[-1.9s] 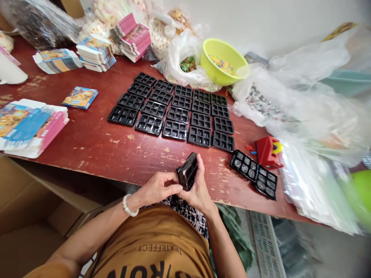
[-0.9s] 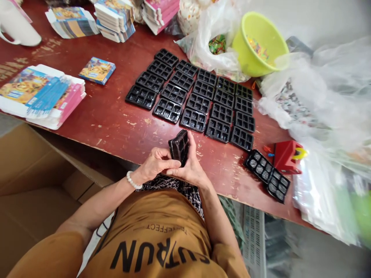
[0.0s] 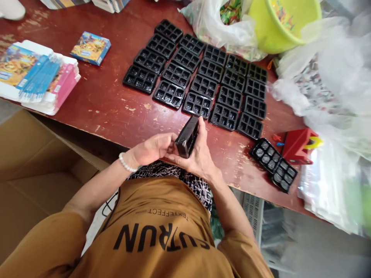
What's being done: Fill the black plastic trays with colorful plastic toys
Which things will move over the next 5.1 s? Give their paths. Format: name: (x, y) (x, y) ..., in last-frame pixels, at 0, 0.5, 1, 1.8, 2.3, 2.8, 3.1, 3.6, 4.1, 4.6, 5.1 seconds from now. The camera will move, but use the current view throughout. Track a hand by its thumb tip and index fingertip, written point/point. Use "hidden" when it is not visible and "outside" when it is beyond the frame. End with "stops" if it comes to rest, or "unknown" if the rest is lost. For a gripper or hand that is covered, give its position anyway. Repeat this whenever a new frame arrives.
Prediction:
stack of black plastic trays: (187, 137) (179, 139) (191, 142) (189, 138) (167, 138) (207, 129) (177, 142) (200, 147) (198, 150) (197, 154) (216, 157)
black plastic tray: hidden hidden (174, 141) (132, 97) stops
black plastic tray: hidden hidden hidden hidden hidden hidden hidden (178, 145) (194, 126) stops
left hand: (178, 141)/(178, 146) (183, 154)/(170, 158) (173, 147)/(164, 149) (128, 107)/(121, 108) (172, 153)/(162, 157) (155, 124)/(149, 128) (172, 150)/(168, 147) (178, 152)/(168, 153) (192, 145)/(186, 142) (197, 168)/(190, 171) unknown
right hand: (168, 158)/(200, 115) (160, 163)/(187, 116) (175, 154)/(189, 117) (173, 146)/(194, 113) (152, 163)/(171, 118) (190, 133)/(213, 107) (165, 156)/(185, 120) (192, 159)/(201, 121) unknown

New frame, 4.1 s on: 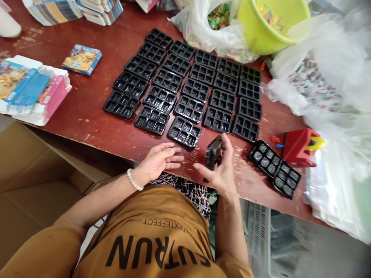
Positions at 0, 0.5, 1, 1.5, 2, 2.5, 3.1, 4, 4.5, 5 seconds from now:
stack of black plastic trays: (187, 157) (186, 160) (205, 163) (188, 155) (147, 162) (147, 169) (176, 153) (245, 167) (230, 169) (210, 163)
black plastic tray: hidden hidden hidden (106, 130) (114, 132) stops
black plastic tray: hidden hidden hidden hidden hidden (142, 166) (145, 147) stops
left hand: (181, 151)/(176, 147) (186, 175)/(180, 179) unknown

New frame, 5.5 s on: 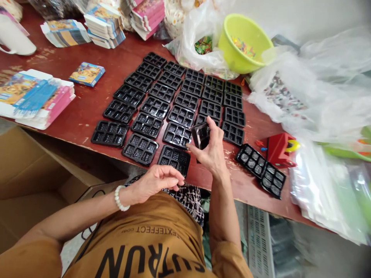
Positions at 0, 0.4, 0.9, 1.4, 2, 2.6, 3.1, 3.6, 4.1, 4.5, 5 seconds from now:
stack of black plastic trays: (201, 135) (206, 123) (217, 121) (232, 137) (228, 137) (228, 135) (224, 133) (224, 134) (223, 134) (211, 157) (207, 165)
left hand: (182, 182)/(183, 181) (177, 183)/(181, 185) (172, 154)/(178, 154) (181, 86)/(190, 80) (190, 93)/(194, 89) (192, 116)/(192, 105) (187, 115)/(191, 105) (173, 164)/(182, 141) (172, 153)/(177, 138) (212, 172)/(205, 173) (213, 188)/(195, 189)
right hand: (189, 145)/(207, 118) (195, 131)/(213, 107) (204, 126)/(227, 106) (216, 135)/(249, 128) (212, 135)/(242, 124) (210, 135)/(240, 124) (208, 136)/(235, 123) (208, 136)/(234, 123) (206, 139)/(235, 124) (194, 170)/(217, 141) (189, 184)/(218, 151)

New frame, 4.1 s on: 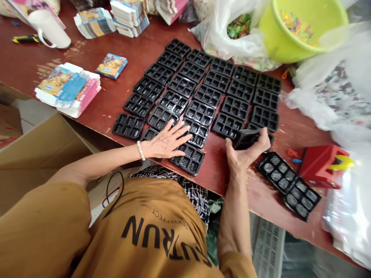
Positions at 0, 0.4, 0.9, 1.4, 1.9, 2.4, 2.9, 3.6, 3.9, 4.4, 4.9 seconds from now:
stack of black plastic trays: (248, 139) (229, 165) (226, 175) (260, 189) (258, 185) (230, 183) (261, 192) (246, 163) stops
stack of black patterned trays: (278, 171) (278, 171) (278, 171) (278, 171) (278, 171) (278, 171) (278, 171) (276, 172) (275, 172) (287, 184) (292, 184)
left hand: (185, 152)/(194, 137) (226, 182)/(218, 181) (226, 197)/(206, 194) unknown
right hand: (226, 142)/(266, 129) (207, 175)/(238, 147) (200, 187)/(238, 160) (245, 196)/(264, 166) (229, 188)/(275, 171) (204, 196)/(242, 167) (240, 194)/(266, 171) (242, 171)/(262, 145) (257, 181)/(287, 163) (275, 193)/(296, 179) (287, 197)/(301, 180)

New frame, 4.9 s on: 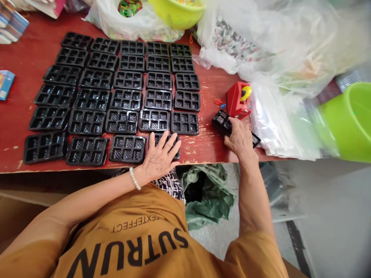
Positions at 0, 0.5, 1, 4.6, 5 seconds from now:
black plastic tray: (164, 148) (165, 146) (164, 146) (125, 130) hidden
stack of black patterned trays: (224, 124) (201, 141) (199, 134) hidden (134, 53)
black plastic tray: hidden hidden hidden (17, 44) (34, 34)
left hand: (176, 161)/(181, 142) (178, 161)/(182, 142) (179, 159)/(182, 139) (8, 43)/(10, 55) (34, 25)/(31, 34)
right hand: (225, 135)/(228, 117) (212, 150)/(202, 135) (208, 143)/(201, 128) unknown

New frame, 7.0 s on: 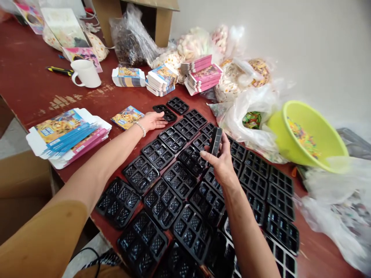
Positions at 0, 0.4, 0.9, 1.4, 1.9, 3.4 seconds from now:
stack of black patterned trays: (216, 144) (203, 149) (180, 158) (161, 154) (201, 146) (191, 149)
small blue toy box: (128, 117) (130, 114) (114, 106) (108, 110) stops
left hand: (167, 112)/(164, 114) (143, 127)/(146, 121) (125, 121)/(130, 120) (163, 176)/(154, 177) (142, 127)/(135, 129) (141, 138)/(134, 139)
right hand: (200, 150)/(220, 129) (187, 159)/(206, 135) (163, 170)/(185, 141) (145, 174)/(171, 135) (189, 154)/(201, 135) (174, 164)/(188, 137)

